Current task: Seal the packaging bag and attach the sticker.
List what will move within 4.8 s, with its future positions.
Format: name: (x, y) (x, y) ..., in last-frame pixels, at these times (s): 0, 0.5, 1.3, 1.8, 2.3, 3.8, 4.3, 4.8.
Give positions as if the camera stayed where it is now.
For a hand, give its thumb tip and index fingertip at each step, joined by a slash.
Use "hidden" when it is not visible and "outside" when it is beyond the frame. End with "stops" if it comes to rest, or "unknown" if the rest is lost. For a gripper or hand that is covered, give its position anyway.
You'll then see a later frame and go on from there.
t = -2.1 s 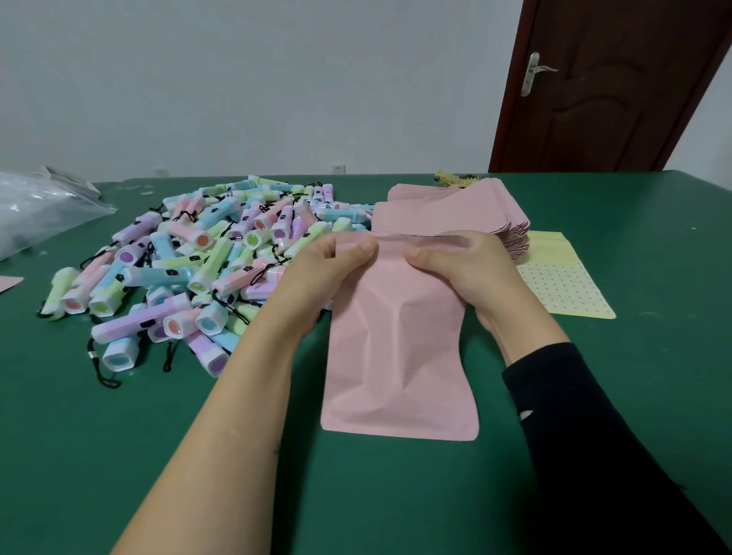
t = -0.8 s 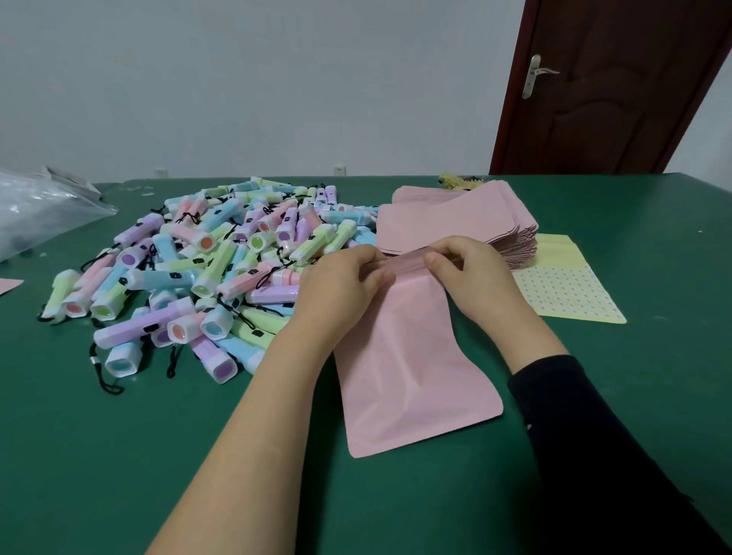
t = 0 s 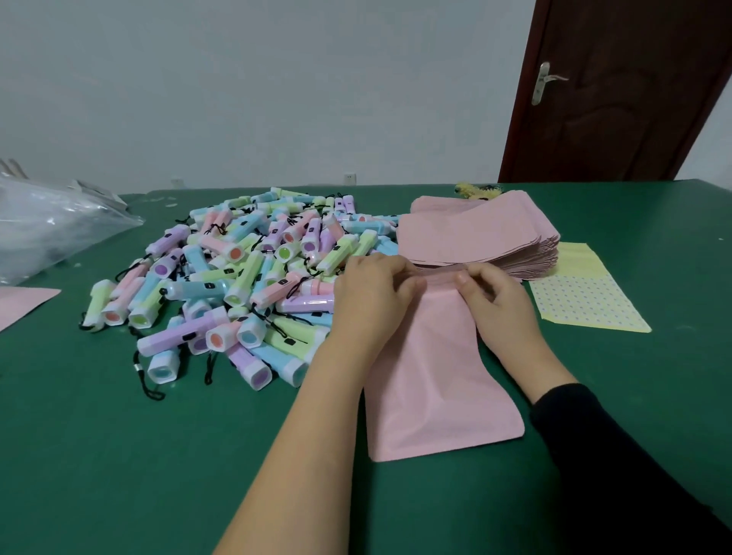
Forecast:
pink zip packaging bag: (432, 364) (431, 364) (441, 341) (442, 278) (458, 272) (399, 325) (412, 344) (400, 338)
yellow sticker sheet: (583, 286) (583, 286) (583, 286) (583, 286) (583, 286) (583, 286) (584, 293) (555, 390)
left hand: (419, 275)/(415, 274) (412, 285)/(407, 282) (405, 273)/(381, 286) (383, 234)/(381, 243) (429, 283)/(428, 273) (391, 291)/(396, 300) (389, 290)/(375, 259) (471, 349)/(451, 339)
right hand: (458, 273)/(451, 280) (450, 275)/(445, 283) (462, 255)/(462, 265) (469, 268)/(466, 265) (487, 276)/(477, 266) (559, 239)/(542, 223) (561, 307)/(587, 297) (563, 392)/(555, 365)

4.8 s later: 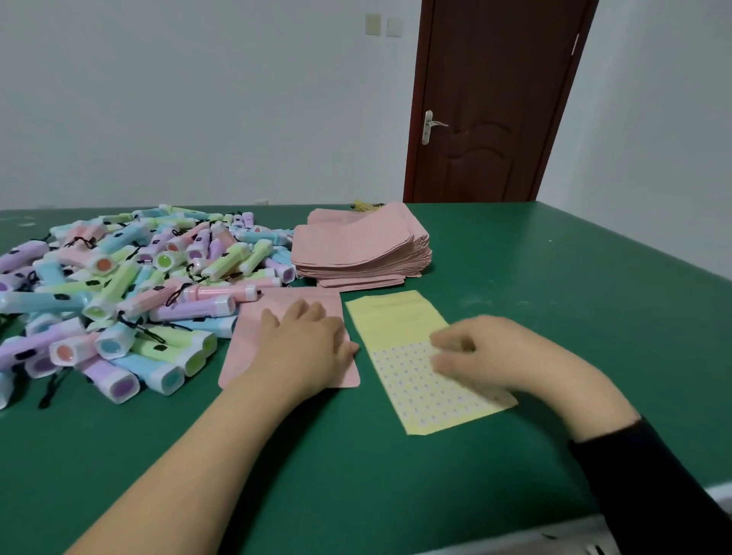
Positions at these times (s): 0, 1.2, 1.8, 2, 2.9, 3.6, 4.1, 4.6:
pink zip packaging bag: (291, 335) (281, 339) (281, 339) (281, 339) (299, 340) (293, 258) (301, 304) (299, 307)
small round sticker: hidden hidden hidden (431, 302) (417, 306) (374, 282) (341, 263) (324, 262)
left hand: (355, 336)/(340, 331) (423, 321)/(414, 306) (417, 313)/(412, 308) (418, 312)/(412, 306) (317, 341)/(304, 318) (287, 259)/(303, 249) (279, 292)/(289, 291) (278, 293)/(288, 293)
right hand: (428, 358)/(425, 340) (433, 318)/(430, 308) (428, 305)/(425, 288) (428, 303)/(433, 300) (418, 304)/(416, 307) (331, 254)/(325, 251) (339, 260)/(334, 262) (323, 261)/(320, 263)

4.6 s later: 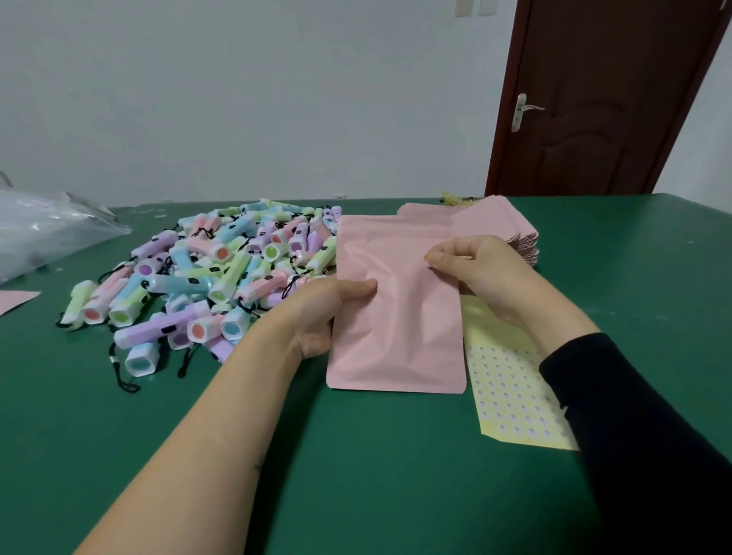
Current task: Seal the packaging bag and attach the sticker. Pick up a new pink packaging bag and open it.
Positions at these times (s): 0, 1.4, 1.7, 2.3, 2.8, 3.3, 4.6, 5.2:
pink zip packaging bag: (398, 304) (403, 308) (400, 275) (368, 235) (625, 233) (598, 252) (596, 265) (596, 265)
small round sticker: (427, 260) (419, 270) (419, 239) (379, 202) hidden hidden hidden hidden
left hand: (379, 289)/(388, 289) (386, 291)/(394, 290) (379, 288)/(383, 277) (363, 262)/(365, 247) (401, 288)/(411, 284) (405, 298)/(417, 293) (412, 299)/(423, 298) (393, 286)/(403, 280)
right hand: (426, 258)/(423, 261) (415, 270)/(418, 272) (430, 246)/(423, 256) (412, 262)/(404, 267) (662, 256)/(648, 253) (624, 275)/(628, 283) (558, 244)/(567, 211) (483, 259)/(469, 264)

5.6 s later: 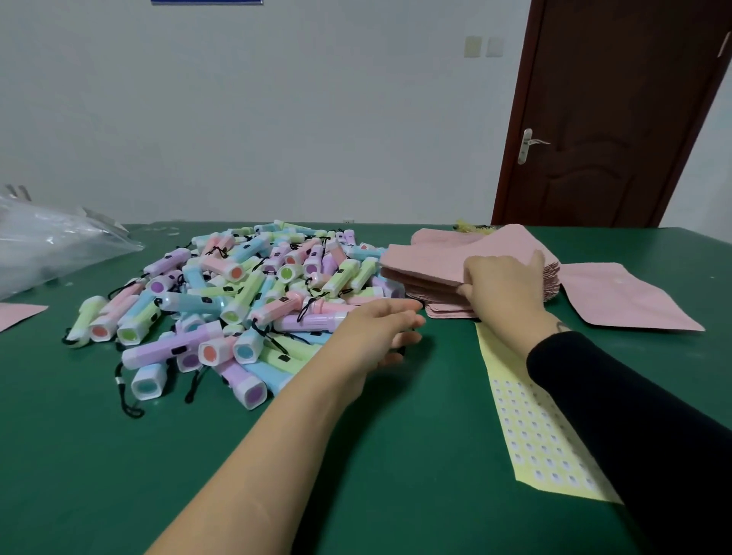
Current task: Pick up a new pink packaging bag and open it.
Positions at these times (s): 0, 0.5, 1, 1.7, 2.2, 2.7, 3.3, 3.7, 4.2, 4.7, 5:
pink zip packaging bag: (460, 255) (435, 240) (413, 253) (395, 260) (394, 262) (416, 249) (422, 262) (428, 257) (415, 263) (442, 280) (437, 276)
left hand: (418, 314)/(425, 305) (434, 317)/(429, 258) (417, 286)/(429, 297) (411, 295)/(411, 299) (410, 292)/(423, 295) (407, 293)/(413, 279) (409, 296)/(410, 304) (405, 292)/(418, 282) (399, 286)/(402, 293) (408, 291)/(404, 289) (409, 305)/(404, 279)
right hand: (466, 275)/(472, 280) (457, 234)/(449, 237) (450, 231)/(407, 243) (399, 283)/(378, 272) (410, 272)/(394, 278) (419, 294)/(400, 293) (424, 292)/(423, 306) (432, 282)/(430, 295) (427, 286)/(428, 303) (425, 302)/(409, 289) (415, 293)/(410, 291)

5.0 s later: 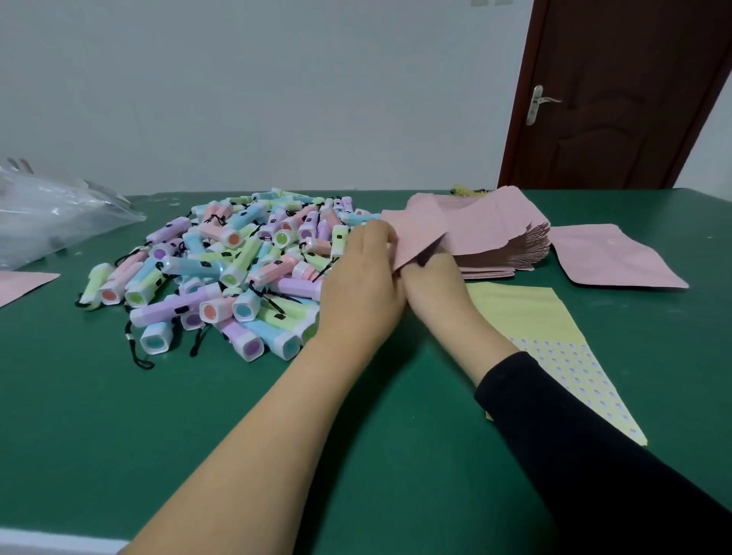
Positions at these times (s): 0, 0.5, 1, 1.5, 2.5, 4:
pink zip packaging bag: (414, 233) (393, 236) (400, 235) (390, 236) (389, 247) (388, 243)
left hand: (395, 265)/(390, 241) (375, 279)/(386, 239) (371, 278)/(379, 246) (388, 270)/(396, 244) (386, 225)/(417, 257) (388, 220)/(426, 242)
right hand: (402, 254)/(397, 253) (421, 266)/(410, 194) (447, 266)/(431, 205) (418, 268)/(402, 219) (419, 271)/(407, 203) (426, 245)/(422, 200)

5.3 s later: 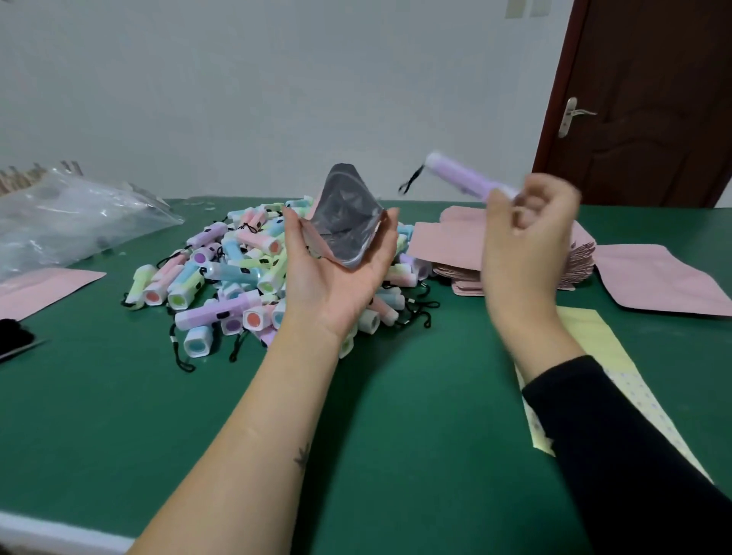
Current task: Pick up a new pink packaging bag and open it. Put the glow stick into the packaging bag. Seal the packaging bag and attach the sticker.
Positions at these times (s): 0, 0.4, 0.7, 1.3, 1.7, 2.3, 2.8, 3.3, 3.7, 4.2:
pink zip packaging bag: (343, 220) (379, 224) (387, 224) (405, 233) (412, 229) (481, 252) (431, 231) (437, 242) (421, 270) (431, 277)
purple glow stick: (471, 182) (399, 205) (404, 237) (406, 227) hidden hidden hidden hidden hidden hidden
left hand: (295, 196)/(370, 203) (329, 206)/(430, 209) (340, 209)/(431, 215) (358, 216)/(421, 229) (356, 221)/(430, 229) (434, 273)/(440, 274) (389, 246)/(398, 249) (412, 290)/(407, 271) (425, 283)/(404, 263) (425, 292)/(419, 272)
right hand: (500, 188)/(526, 177) (422, 204)/(440, 192) (394, 235)/(406, 233) (412, 250)/(400, 237) (431, 211)/(412, 204) (549, 166)/(527, 150) (459, 257)/(456, 247) (457, 259)/(459, 247) (437, 296)/(434, 281) (443, 262)/(440, 272)

